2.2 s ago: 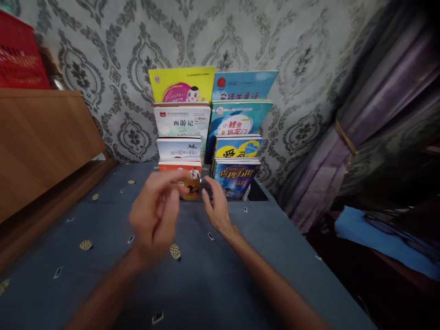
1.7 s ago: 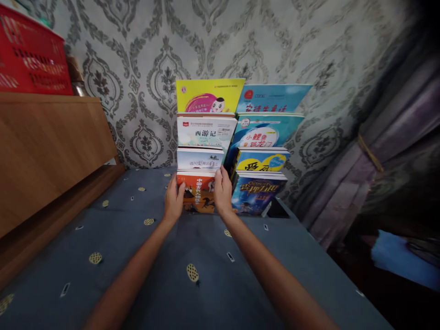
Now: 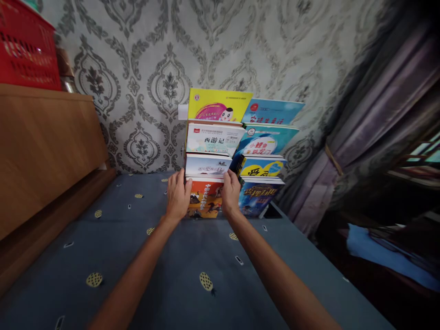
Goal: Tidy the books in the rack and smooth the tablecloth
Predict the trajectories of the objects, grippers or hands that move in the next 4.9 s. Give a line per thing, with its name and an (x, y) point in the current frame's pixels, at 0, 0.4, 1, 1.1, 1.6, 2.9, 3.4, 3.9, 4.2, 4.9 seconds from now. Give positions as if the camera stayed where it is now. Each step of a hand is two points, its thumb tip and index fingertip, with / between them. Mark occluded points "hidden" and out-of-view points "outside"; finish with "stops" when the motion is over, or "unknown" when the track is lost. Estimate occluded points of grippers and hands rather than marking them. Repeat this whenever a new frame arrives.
left hand: (190, 178)/(186, 167) (193, 168)/(188, 156) (179, 186)/(177, 178) (180, 194)/(180, 186) (186, 218)/(184, 203) (177, 224)/(172, 215) (80, 249)/(69, 247) (56, 270)/(58, 271) (141, 243)/(140, 238) (230, 233)/(233, 217)
right hand: (226, 172)/(223, 167) (228, 163)/(223, 162) (232, 189)/(228, 181) (228, 197)/(225, 189) (224, 227)/(218, 216) (218, 227)/(212, 219) (218, 228)/(213, 219) (221, 229)/(216, 223) (239, 232)/(234, 230) (264, 221)/(261, 214)

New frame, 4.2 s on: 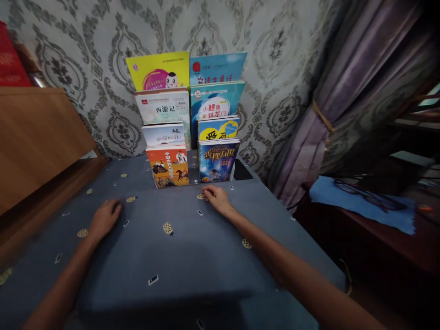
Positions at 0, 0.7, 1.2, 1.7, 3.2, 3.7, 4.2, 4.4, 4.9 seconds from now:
left hand: (119, 205)/(121, 203) (194, 192)/(196, 179) (204, 181)/(199, 165) (205, 179)/(200, 162) (208, 179)/(201, 162) (237, 234)/(260, 232) (180, 325)/outside (179, 210)/(194, 215) (161, 202)/(168, 203)
right hand: (205, 191)/(200, 191) (230, 181)/(229, 176) (232, 180)/(235, 169) (230, 181)/(232, 167) (229, 174)/(234, 158) (231, 185)/(234, 174) stops

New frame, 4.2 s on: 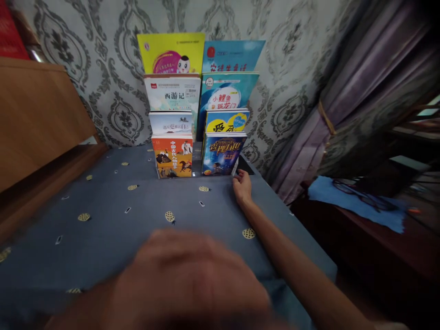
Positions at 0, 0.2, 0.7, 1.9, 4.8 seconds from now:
left hand: (206, 295)/(247, 315) (187, 197)/(202, 202) (164, 191)/(171, 192) (167, 191)/(172, 192) (149, 100)/(153, 98)
right hand: (234, 178)/(237, 170) (233, 177)/(235, 168) (233, 177)/(235, 169) (242, 176)/(243, 169) (189, 111)/(192, 102)

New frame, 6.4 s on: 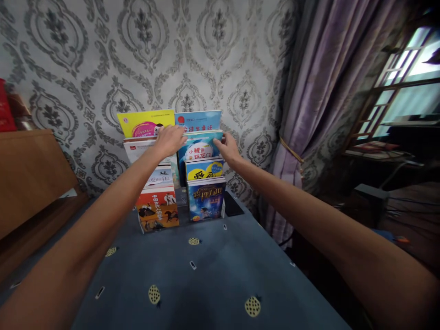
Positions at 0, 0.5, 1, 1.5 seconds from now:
left hand: (186, 137)/(183, 136) (188, 144)/(191, 141) (190, 172)/(197, 164) (194, 197)/(201, 188)

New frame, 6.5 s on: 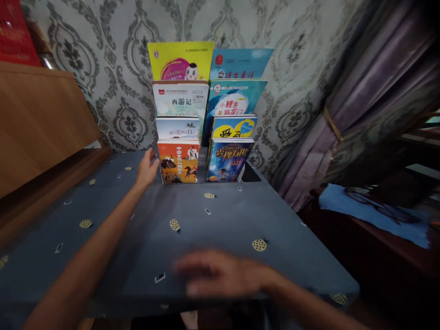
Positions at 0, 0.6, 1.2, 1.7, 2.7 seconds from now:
black smartphone: (251, 174) (251, 174) (251, 174) (251, 171) (263, 176)
left hand: (158, 160)/(156, 148) (165, 158)/(165, 145) (164, 174)/(160, 160) (164, 189)/(165, 179) (169, 196)/(175, 193)
right hand: (190, 285)/(176, 267) (187, 157)/(196, 142) (209, 190)/(201, 184) (246, 179)/(258, 171) (268, 175)/(271, 182)

